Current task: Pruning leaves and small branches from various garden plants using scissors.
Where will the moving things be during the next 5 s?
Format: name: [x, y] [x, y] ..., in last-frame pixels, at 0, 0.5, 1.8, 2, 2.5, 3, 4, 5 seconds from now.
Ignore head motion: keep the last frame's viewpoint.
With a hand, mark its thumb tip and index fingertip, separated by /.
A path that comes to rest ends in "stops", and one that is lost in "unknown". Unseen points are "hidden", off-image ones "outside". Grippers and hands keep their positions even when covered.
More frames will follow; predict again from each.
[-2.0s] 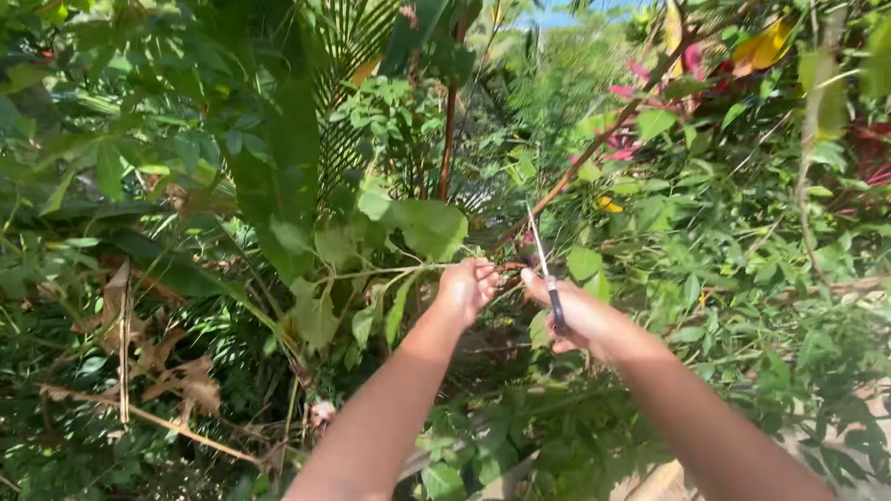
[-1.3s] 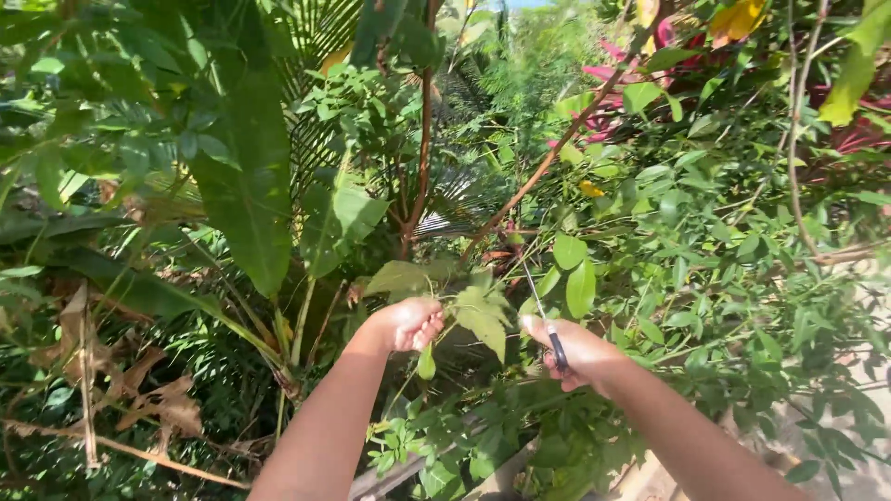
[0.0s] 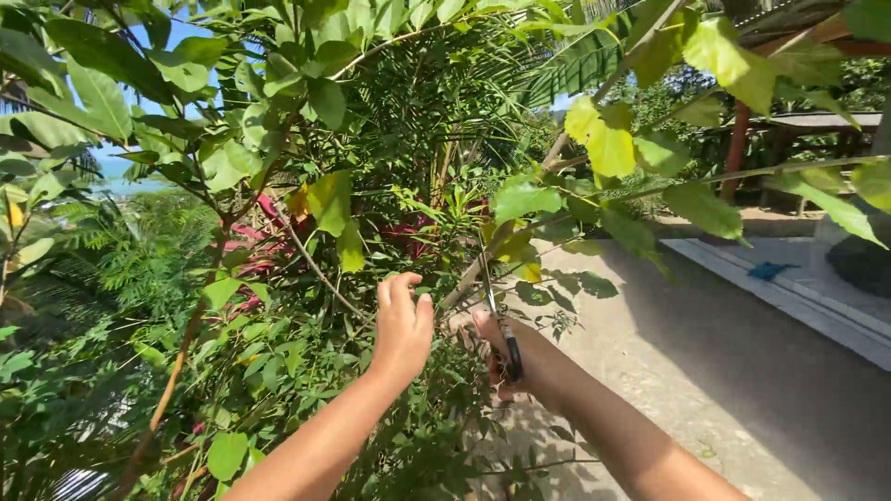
black-handled metal scissors: [501, 323] [656, 352] [649, 303] [670, 303] [796, 316] [824, 318] [669, 309] [651, 321]
bunch of yellow-green leaves: [601, 136] [601, 136] [601, 136] [601, 136] [601, 136] [601, 136] [601, 136] [622, 194]
left hand: [424, 298]/[415, 277] [516, 228]/[534, 222] [471, 247]/[470, 254] [493, 231]/[467, 219] [613, 239]/[614, 218] [679, 237]/[669, 227] [504, 221]/[493, 215] [508, 207]/[491, 208]
right hand: [479, 314]/[484, 343] [629, 341]/[637, 375] [658, 286]/[621, 328] [678, 290]/[645, 327] [802, 296]/[756, 333] [829, 302]/[788, 340] [677, 307]/[655, 335] [652, 317]/[638, 344]

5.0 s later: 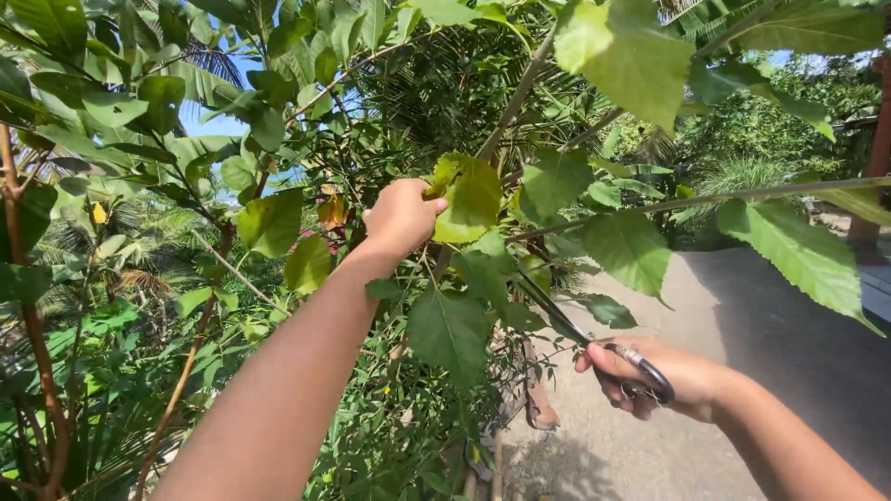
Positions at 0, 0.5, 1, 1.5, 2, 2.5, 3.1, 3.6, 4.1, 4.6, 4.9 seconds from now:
black-handled metal scissors: [596, 348] [596, 355] [546, 235] [507, 196] [601, 240] outside [679, 111] [647, 77] [623, 120] [542, 150] [386, 257]
bunch of yellow-green leaves: [465, 198] [445, 202] [454, 203] [446, 189] [606, 118] [669, 77] [692, 61] [653, 40] [592, 129] [447, 236] [147, 306]
left hand: [445, 203]/[429, 203] [430, 206]/[424, 210] [437, 218]/[425, 218] [430, 211]/[417, 210] [549, 111]/[559, 123] [625, 93]/[617, 100] [532, 133]/[524, 149] [506, 120]/[509, 138] [540, 165]/[534, 156] [516, 141]/[502, 132] [203, 230]/[191, 223]
right hand: [592, 344]/[583, 373] [597, 354]/[578, 382] [549, 227]/[528, 254] [516, 186]/[497, 199] [613, 218]/[582, 274] outside/[836, 190] [732, 86]/[645, 150] [672, 31]/[647, 95] [638, 86]/[630, 137] [588, 108]/[531, 197] [400, 242]/[386, 305]

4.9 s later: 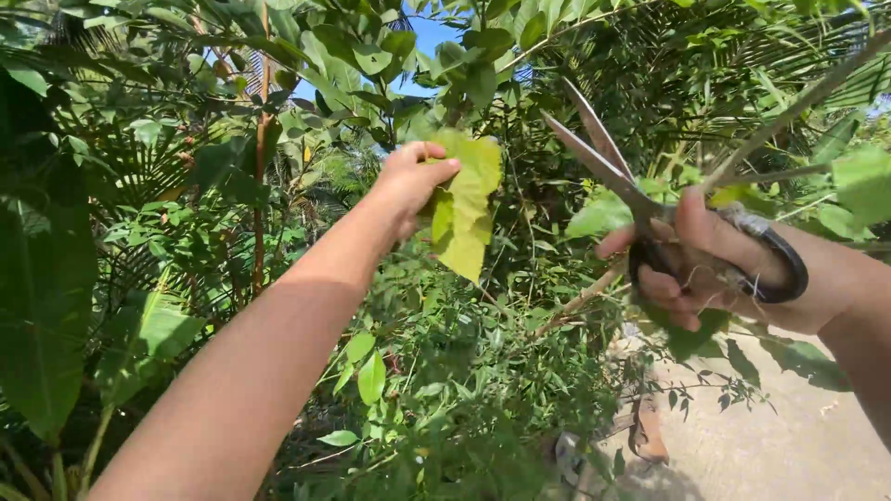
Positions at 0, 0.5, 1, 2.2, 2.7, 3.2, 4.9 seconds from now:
black-handled metal scissors: [651, 213] [341, 345] [292, 326] [776, 488] [890, 498] outside [692, 336]
bunch of yellow-green leaves: [464, 202] [225, 364] hidden hidden hidden hidden hidden
left hand: [459, 163]/[449, 156] [195, 335]/[182, 345] [205, 307]/[157, 299] [626, 402]/[639, 412] [708, 410]/[693, 426] [675, 273]/[662, 270] [577, 231]/[562, 228]
right hand: [694, 198]/[619, 260] [315, 351]/[376, 388] [261, 324]/[293, 352] [734, 469]/outside [864, 484]/outside outside [694, 298]/[664, 334]

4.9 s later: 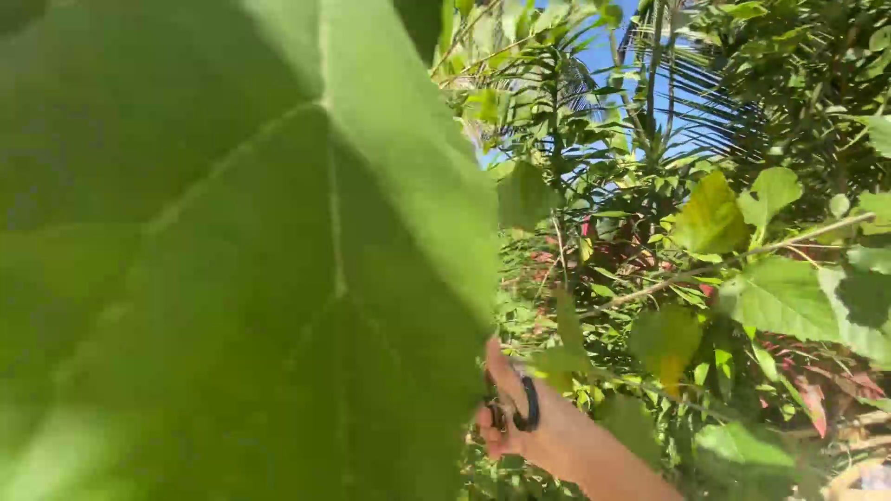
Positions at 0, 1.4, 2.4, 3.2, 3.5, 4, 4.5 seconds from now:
black-handled metal scissors: [510, 392] [779, 329] [720, 280] outside [841, 241] [752, 249] [729, 249]
bunch of yellow and green leaves: [665, 345] [650, 331] [663, 325] [735, 204] [653, 197] [681, 205] [712, 195]
left hand: [466, 259]/[457, 257] [634, 325]/[633, 322] [657, 317]/[652, 308] [720, 193]/[711, 194] [627, 197]/[617, 213] [656, 200]/[651, 202] [701, 198]/[682, 191]
right hand: [503, 338]/[480, 385] [766, 329]/[755, 343] [738, 303]/[730, 268] outside [839, 282]/[884, 254] [741, 267]/[778, 234] [718, 269]/[758, 237]

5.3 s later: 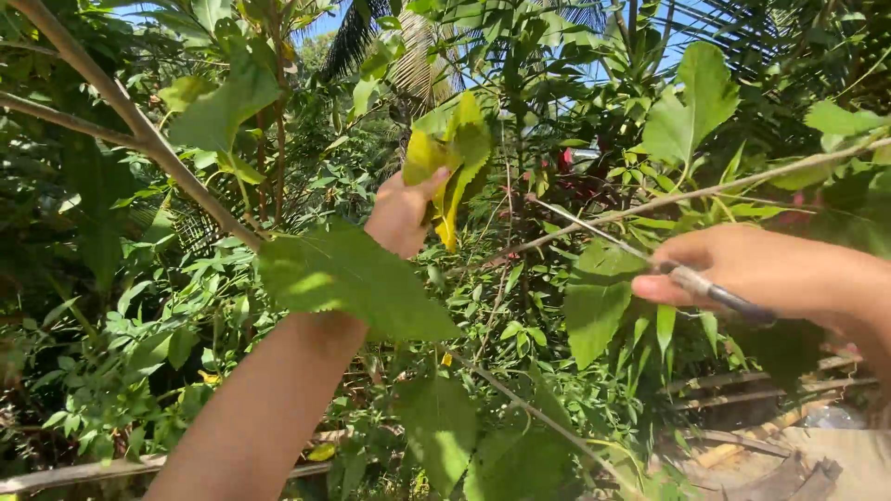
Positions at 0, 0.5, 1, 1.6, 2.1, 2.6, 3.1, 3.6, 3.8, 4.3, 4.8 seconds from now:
black-handled metal scissors: [665, 269] [468, 344] [455, 348] [460, 351] [468, 348] [436, 342] [432, 352] [435, 359] [436, 355] [490, 289] [551, 329]
bunch of yellow and green leaves: [448, 164] [361, 335] [387, 349] [347, 388] [334, 366] [347, 363] [350, 373] [360, 375] [360, 372] [379, 398] [442, 361]
left hand: [447, 179]/[448, 172] [344, 302]/[351, 304] [385, 320]/[395, 328] [359, 358]/[356, 348] [339, 341]/[343, 332] [347, 348]/[356, 338] [352, 358]/[359, 346] [360, 361]/[367, 350] [361, 360]/[367, 348] [377, 383]/[377, 363] [443, 342]/[425, 310]
right hand: [641, 298]/[662, 289] [451, 315]/[469, 389] [432, 319]/[457, 381] [452, 321]/[471, 391] [459, 321]/[478, 386] [427, 330]/[445, 377] [417, 339]/[440, 381] [413, 355]/[448, 390] [415, 355]/[453, 388] [480, 268]/[485, 325] [546, 330]/[560, 359]

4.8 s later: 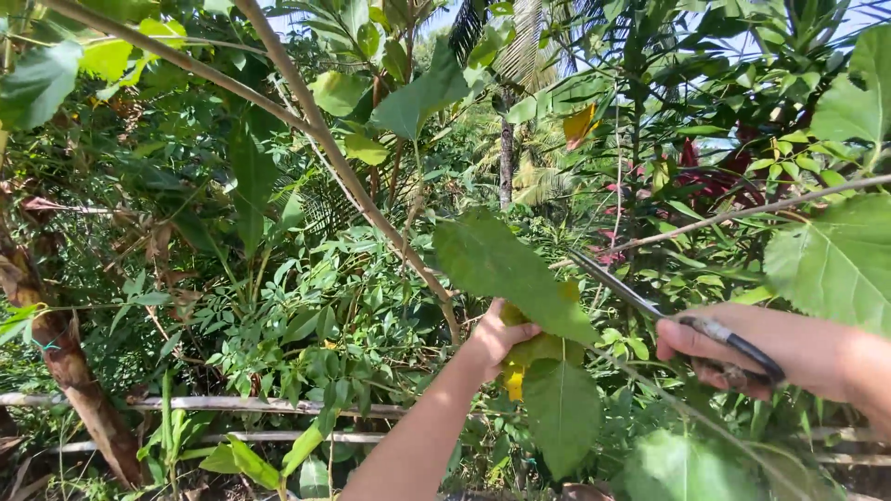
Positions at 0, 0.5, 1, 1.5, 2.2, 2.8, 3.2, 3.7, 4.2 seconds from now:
black-handled metal scissors: [671, 324] [658, 326] [590, 323] [550, 323] [585, 321] [578, 327] [566, 324] [558, 326] [540, 322]
bunch of yellow and green leaves: [536, 345] [518, 354] [509, 358] [517, 350] [519, 361] [516, 362] [523, 370] [509, 351] [498, 347]
left hand: [540, 326]/[521, 293] [516, 326]/[513, 316] [506, 328]/[501, 322] [516, 325]/[510, 320] [521, 335]/[511, 329] [516, 338]/[508, 331] [518, 331]/[515, 322] [512, 337]/[508, 326] [501, 333]/[501, 323]
right hand: [667, 323]/[677, 358] [663, 299]/[645, 364] [567, 285]/[566, 337] [566, 306]/[556, 328] [579, 288]/[573, 329] [574, 290]/[562, 342] [561, 288]/[558, 349] [556, 288]/[548, 353] [535, 284]/[535, 338]

